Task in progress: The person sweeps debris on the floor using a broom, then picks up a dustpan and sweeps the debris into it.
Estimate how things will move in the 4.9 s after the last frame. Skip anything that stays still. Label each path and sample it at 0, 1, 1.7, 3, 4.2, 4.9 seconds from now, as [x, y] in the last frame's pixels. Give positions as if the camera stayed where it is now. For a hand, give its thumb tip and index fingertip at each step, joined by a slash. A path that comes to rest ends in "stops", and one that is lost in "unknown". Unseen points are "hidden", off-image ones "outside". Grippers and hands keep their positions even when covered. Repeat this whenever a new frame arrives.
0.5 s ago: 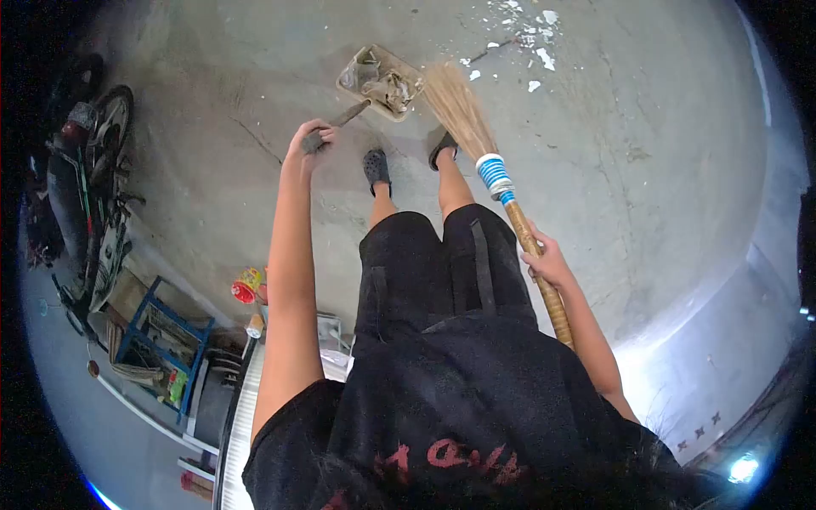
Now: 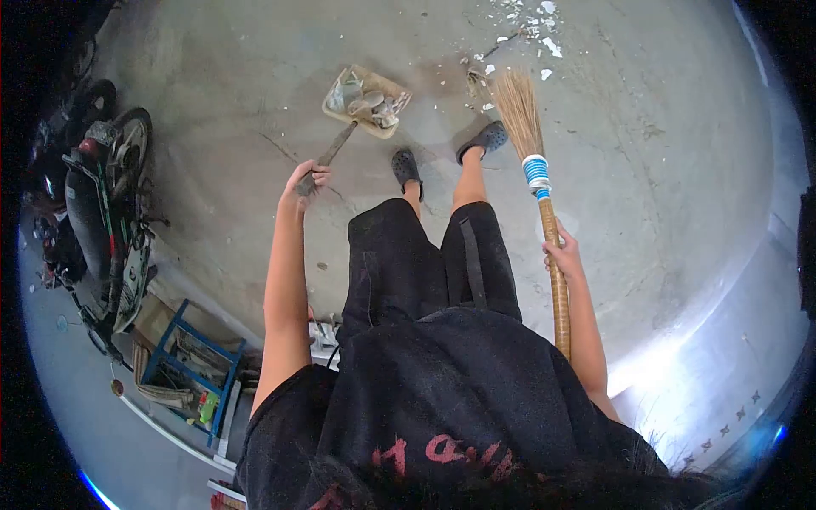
straw broom with blue-white band: [539, 186] [550, 211] [510, 206] [478, 219] [521, 225] [440, 205]
beige long-handled dustpan: [365, 103] [357, 127] [376, 126] [376, 131] [354, 134] [361, 126]
left hand: [314, 161]/[315, 164] [298, 208]/[296, 210] [329, 165]/[326, 166] [354, 158]/[351, 161] [344, 159]/[346, 164] [356, 158]/[353, 160]
right hand: [544, 246]/[554, 218] [555, 254]/[565, 227] [507, 251]/[516, 230] [505, 278]/[505, 247] [549, 284]/[550, 247] [466, 252]/[466, 222]

